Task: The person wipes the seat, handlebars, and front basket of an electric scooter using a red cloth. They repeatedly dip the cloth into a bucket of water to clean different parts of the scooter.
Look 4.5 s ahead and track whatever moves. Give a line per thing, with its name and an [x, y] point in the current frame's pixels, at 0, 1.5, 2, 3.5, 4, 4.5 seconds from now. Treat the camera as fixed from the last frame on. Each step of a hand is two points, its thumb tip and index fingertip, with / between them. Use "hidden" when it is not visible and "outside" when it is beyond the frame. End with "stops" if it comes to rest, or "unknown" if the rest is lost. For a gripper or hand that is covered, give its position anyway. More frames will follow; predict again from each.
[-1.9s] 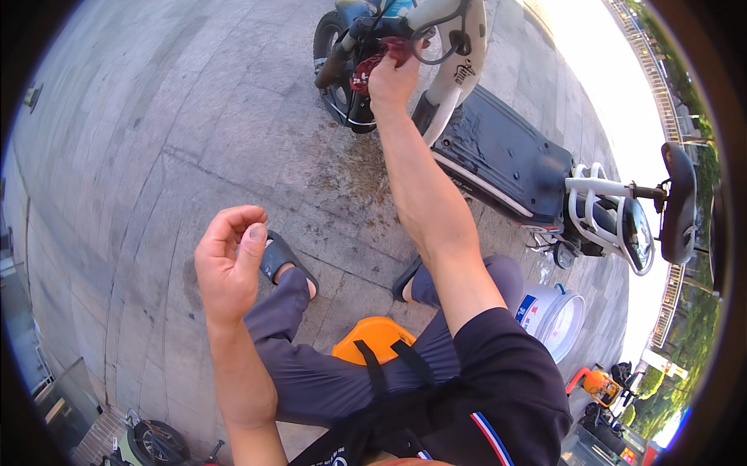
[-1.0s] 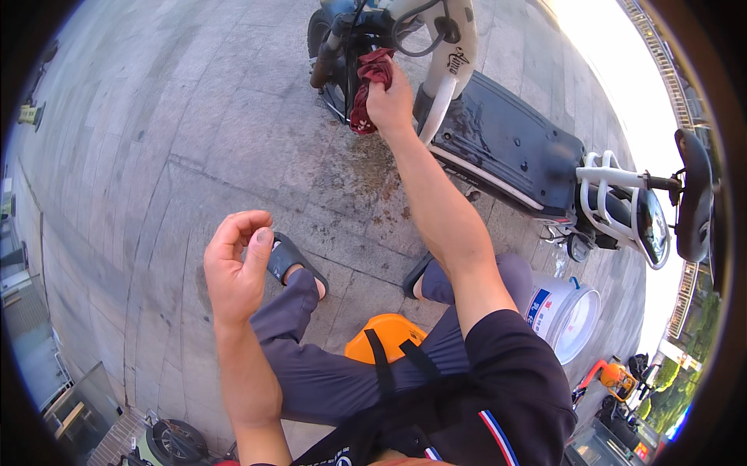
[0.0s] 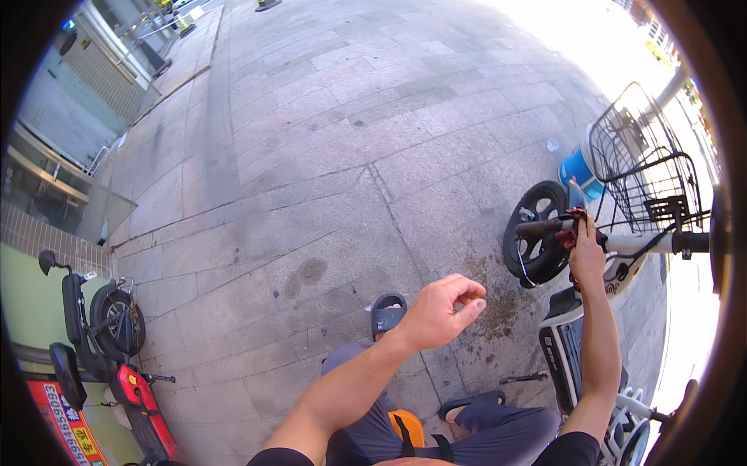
red cloth: [572, 227] [556, 246] [569, 260] [633, 262] [605, 278] [591, 273]
left hand: [483, 306]/[480, 294] [503, 308]/[500, 297] [493, 306]/[491, 297] [561, 332]/[560, 316] [552, 308]/[550, 292] [555, 323]/[554, 308]
right hand: [581, 246]/[585, 218] [561, 253]/[566, 237] [585, 248]/[605, 240] [633, 245]/[639, 237] [627, 248]/[627, 241] [600, 247]/[602, 241]

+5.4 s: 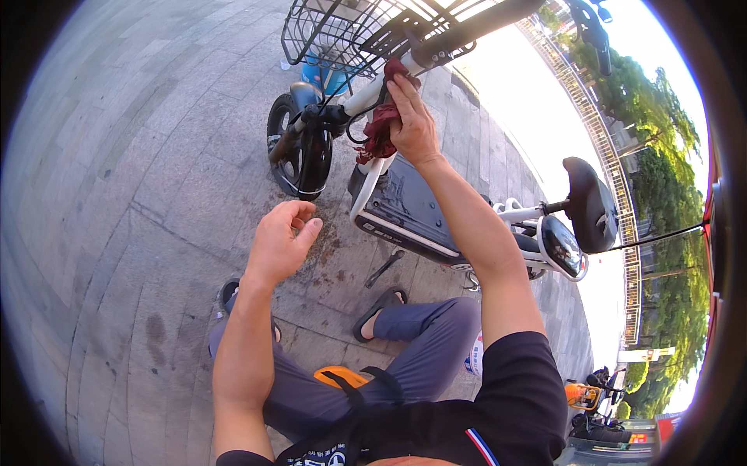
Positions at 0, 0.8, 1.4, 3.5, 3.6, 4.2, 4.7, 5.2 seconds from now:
red cloth: [383, 120] [377, 158] [372, 156] [361, 159] [347, 171] [358, 168] [377, 132] [370, 154]
left hand: [317, 223]/[311, 211] [350, 163]/[348, 156] [345, 206]/[341, 195] [352, 208]/[346, 194] [340, 196]/[333, 181] [288, 183]/[281, 172] [379, 148]/[372, 130] [369, 163]/[367, 148]
right hand: [396, 117]/[389, 84] [397, 149]/[402, 125] [385, 151]/[395, 137] [353, 187]/[352, 162] [346, 205]/[338, 188] [363, 178]/[356, 172] [385, 154]/[396, 140] [391, 166]/[409, 147]

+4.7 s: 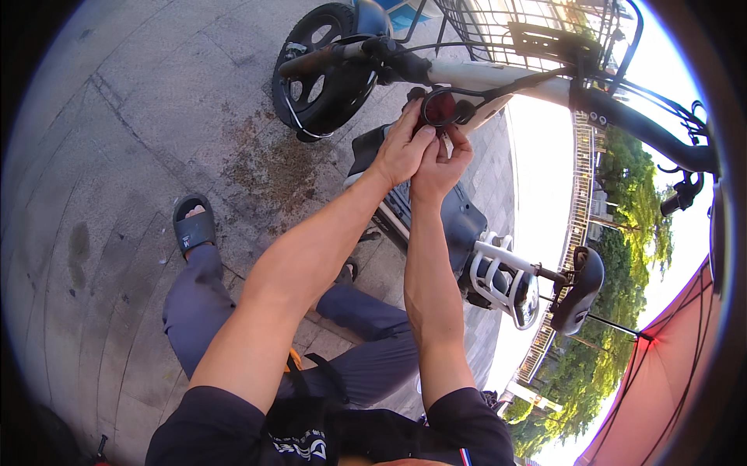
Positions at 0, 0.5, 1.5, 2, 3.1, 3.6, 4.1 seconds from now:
red cloth: [437, 111] [407, 125] [382, 142] [405, 136] [474, 142] [437, 118] [409, 89]
left hand: [430, 130]/[431, 104] [400, 133]/[407, 115] [380, 145]/[378, 133] [395, 145]/[395, 137] [316, 262]/[315, 226] [328, 242]/[330, 212] [332, 244]/[332, 216]
right hand: [432, 139]/[452, 131] [427, 153]/[456, 143] [412, 205]/[420, 194] [422, 198]/[430, 186] [483, 138]/[478, 118] [447, 114]/[428, 94] [413, 85]/[410, 84]

